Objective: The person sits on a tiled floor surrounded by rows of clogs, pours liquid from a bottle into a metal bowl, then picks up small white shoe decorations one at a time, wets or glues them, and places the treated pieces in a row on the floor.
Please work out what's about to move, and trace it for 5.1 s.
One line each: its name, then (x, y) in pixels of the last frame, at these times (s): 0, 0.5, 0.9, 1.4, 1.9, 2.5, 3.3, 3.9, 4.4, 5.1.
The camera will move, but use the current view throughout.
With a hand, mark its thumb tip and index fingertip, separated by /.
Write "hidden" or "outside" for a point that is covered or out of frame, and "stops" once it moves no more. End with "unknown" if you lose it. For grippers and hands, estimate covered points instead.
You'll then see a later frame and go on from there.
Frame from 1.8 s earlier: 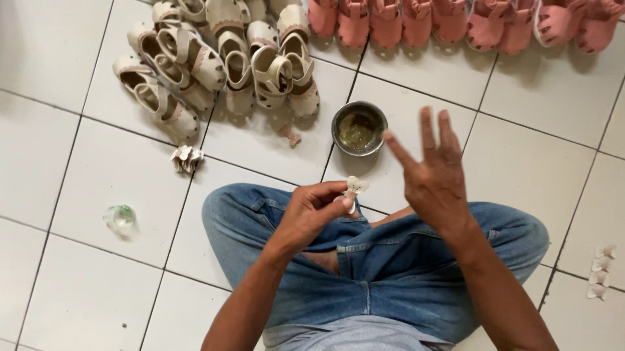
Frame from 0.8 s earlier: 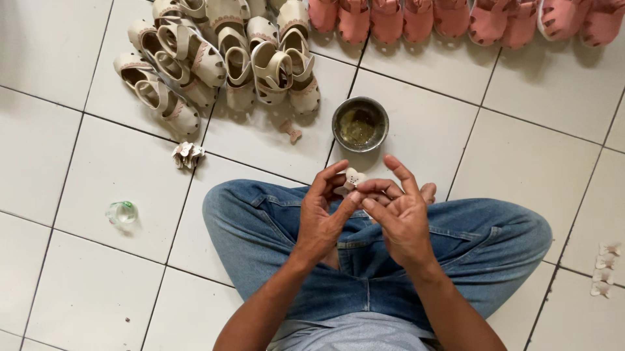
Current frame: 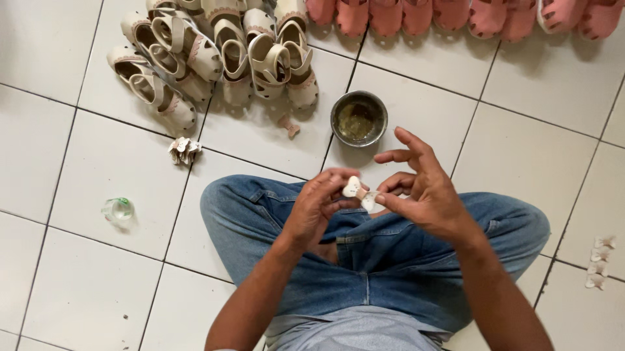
small white bow decoration: (362, 194) (359, 186) (355, 183) (355, 178) (358, 187) (377, 200) outside (582, 311) (594, 301) (594, 301)
left hand: (336, 177)/(355, 175) (349, 184)/(354, 185) (344, 180)/(348, 182) (346, 181)/(349, 183) (347, 198)/(346, 191) (356, 202)/(361, 199) (301, 153)/(298, 173) (310, 150)/(300, 166) (320, 174)/(319, 175) (413, 212)/(424, 195)
right hand: (381, 197)/(397, 129) (376, 198)/(364, 180) (382, 211)/(364, 202) (374, 201)/(360, 180) (400, 194)/(409, 164) (395, 211)/(412, 161) (621, 324)/outside (577, 311)/(607, 311) (591, 314)/outside (482, 217)/(492, 157)

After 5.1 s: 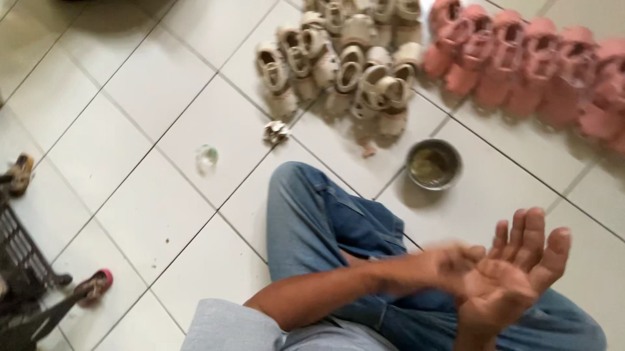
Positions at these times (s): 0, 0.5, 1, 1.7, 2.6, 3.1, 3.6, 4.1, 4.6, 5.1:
small white bow decoration: (366, 147) (366, 147) (371, 157) (380, 175) (444, 231) (443, 228) (439, 227) (399, 198) (367, 192) (406, 207)
left hand: (464, 273)/(480, 265) (455, 263)/(481, 246) (294, 165)/(301, 180) (354, 171)/(366, 168) (440, 226)/(454, 228) (442, 222)/(454, 224) (434, 221)/(451, 221) (389, 193)/(400, 190) (358, 185)/(369, 188) (395, 205)/(404, 203)
right hand: (547, 292)/(574, 244) (525, 263)/(536, 191) (383, 168)/(370, 142) (390, 171)/(410, 140) (452, 262)/(454, 231) (459, 259)/(452, 230) (453, 253)/(454, 226) (444, 215)/(462, 195) (422, 198)/(439, 190) (420, 207)/(436, 184)

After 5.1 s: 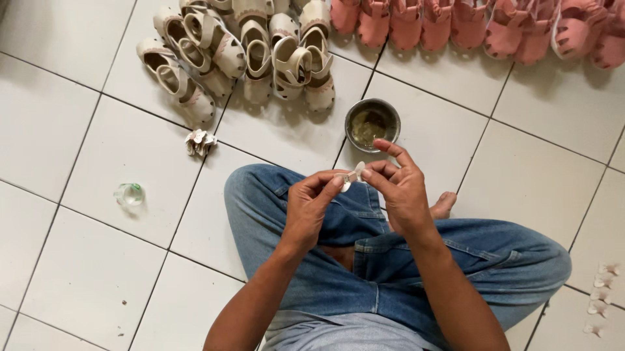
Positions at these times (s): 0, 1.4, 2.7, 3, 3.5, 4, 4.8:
small white bow decoration: (353, 175) (356, 165) (498, 259) (555, 335) outside outside hidden
left hand: (340, 179)/(349, 174) (339, 170)/(349, 167) (482, 260)/(497, 256) (514, 281)/(498, 298) (525, 311)/(511, 317) (515, 305)/(496, 313) (481, 267)/(492, 254)
right hand: (366, 173)/(373, 144) (369, 188)/(352, 171) (555, 293)/(568, 272) (564, 341)/(589, 346) outside outside (572, 299)/(585, 234)

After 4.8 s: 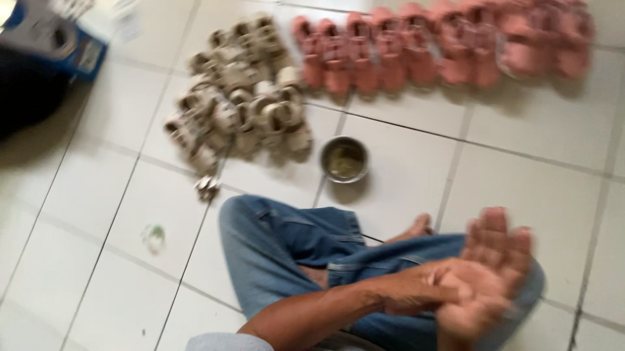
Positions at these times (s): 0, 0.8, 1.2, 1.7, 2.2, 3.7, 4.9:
small white bow decoration: hidden hidden hidden hidden hidden (270, 202) (298, 207)
pile of white bows: (206, 187) (206, 187) (222, 188) (215, 196) (208, 204) (201, 212) (201, 212)
left hand: (460, 287)/(479, 274) (218, 200)/(224, 196) (220, 190)/(218, 179) (218, 199)/(205, 198) (196, 202)/(197, 201) (254, 203)/(262, 196) (286, 208)/(300, 200)
right hand: (516, 304)/(537, 238) (376, 202)/(388, 184) (335, 197)/(338, 177) (326, 199)/(328, 175) (314, 204)/(315, 178) (278, 202)/(283, 171) (354, 196)/(364, 188)

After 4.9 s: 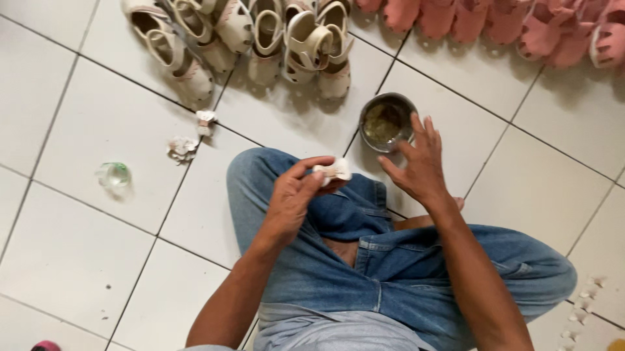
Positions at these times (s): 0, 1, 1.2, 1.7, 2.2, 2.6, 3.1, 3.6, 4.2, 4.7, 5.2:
small white bow decoration: (333, 172) (366, 187) (355, 173) (317, 166) (331, 163) (369, 161) (401, 164) (407, 163) (412, 163) (510, 254) (521, 336)
left hand: (320, 172)/(334, 162) (354, 186)/(371, 176) (339, 174)/(355, 167) (307, 165)/(319, 160) (320, 165)/(329, 161) (355, 160)/(368, 159) (382, 160)/(395, 160) (392, 161)/(405, 155) (393, 161)/(411, 148) (484, 239)/(495, 233) (507, 288)/(515, 281)
right hand: (381, 160)/(392, 151) (393, 208)/(381, 192) (392, 191)/(392, 169) (377, 141)/(413, 96) (389, 126)/(404, 110) (409, 151)/(414, 132) (412, 195)/(406, 179) (412, 193)/(407, 175) (431, 198)/(460, 168) (554, 278)/(565, 251) (527, 338)/(542, 338)

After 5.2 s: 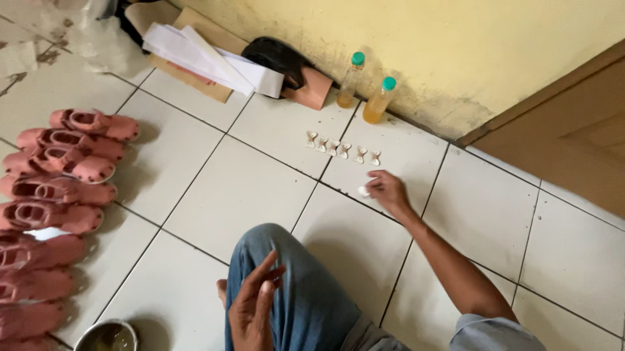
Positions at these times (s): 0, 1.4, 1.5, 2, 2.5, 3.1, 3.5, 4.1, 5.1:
left hand: (265, 281)/(269, 260) (201, 336)/(219, 336) outside outside outside outside outside outside outside
right hand: (365, 185)/(365, 172) (339, 156)/(338, 145) (304, 162)/(303, 149) (159, 328)/(142, 316) (182, 310)/(169, 297) (181, 318)/(167, 305) outside outside outside

